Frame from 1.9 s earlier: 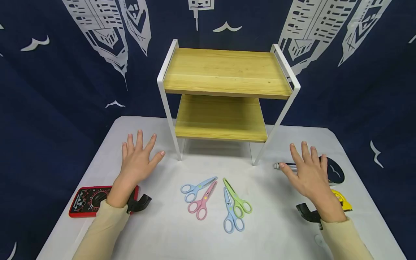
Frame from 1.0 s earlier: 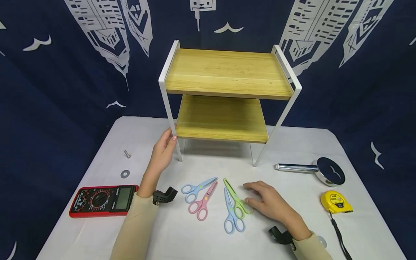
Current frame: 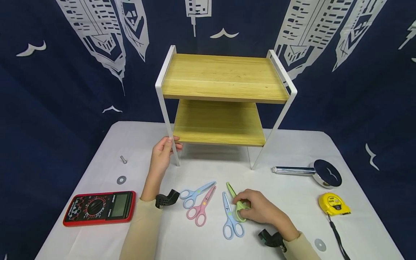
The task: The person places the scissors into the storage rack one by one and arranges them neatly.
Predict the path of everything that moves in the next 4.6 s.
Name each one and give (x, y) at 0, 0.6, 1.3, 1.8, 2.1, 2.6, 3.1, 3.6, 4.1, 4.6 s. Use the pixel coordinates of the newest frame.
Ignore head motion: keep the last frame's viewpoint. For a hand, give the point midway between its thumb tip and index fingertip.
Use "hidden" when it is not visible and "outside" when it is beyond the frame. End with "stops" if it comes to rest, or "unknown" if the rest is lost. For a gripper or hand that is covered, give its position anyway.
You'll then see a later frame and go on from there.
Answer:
green scissors: (237, 202) (226, 177) (191, 75) (179, 77) stops
right hand: (242, 209) (232, 187) (190, 86) (179, 82) (178, 83) (187, 82) (220, 154) (231, 200) (234, 222) (235, 220)

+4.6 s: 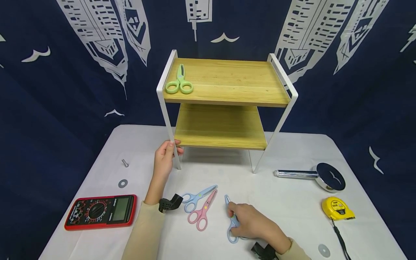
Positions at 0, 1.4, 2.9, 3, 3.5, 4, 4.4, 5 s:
light blue scissors: (233, 220) (231, 112) (207, 81) stops
right hand: (237, 224) (233, 127) (210, 77) (213, 74) (220, 158) (215, 190) (213, 204) (209, 217)

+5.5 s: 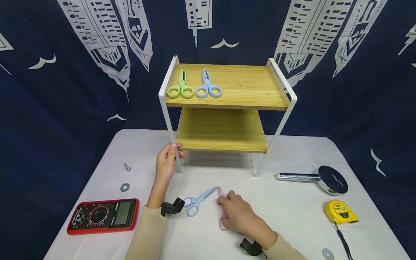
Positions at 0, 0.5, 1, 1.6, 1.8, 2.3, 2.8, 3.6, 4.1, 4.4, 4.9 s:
pink scissors: (224, 209) (227, 210) (229, 211) (229, 208) (228, 202) (239, 125) (239, 74) (231, 85) stops
right hand: (226, 213) (231, 213) (231, 214) (232, 216) (231, 209) (239, 139) (239, 79) (235, 81) (236, 81) (239, 81) (244, 100)

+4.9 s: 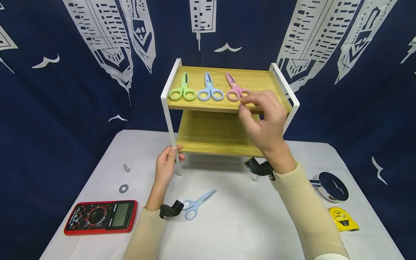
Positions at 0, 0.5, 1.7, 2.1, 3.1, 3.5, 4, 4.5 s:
light blue scissors: (197, 204) (198, 205) (216, 202) (217, 203) (213, 205) (215, 208) (237, 158) (274, 73)
right hand: (246, 105) (197, 205) (218, 218) (216, 217) (219, 216) (219, 216) (238, 171) (274, 77)

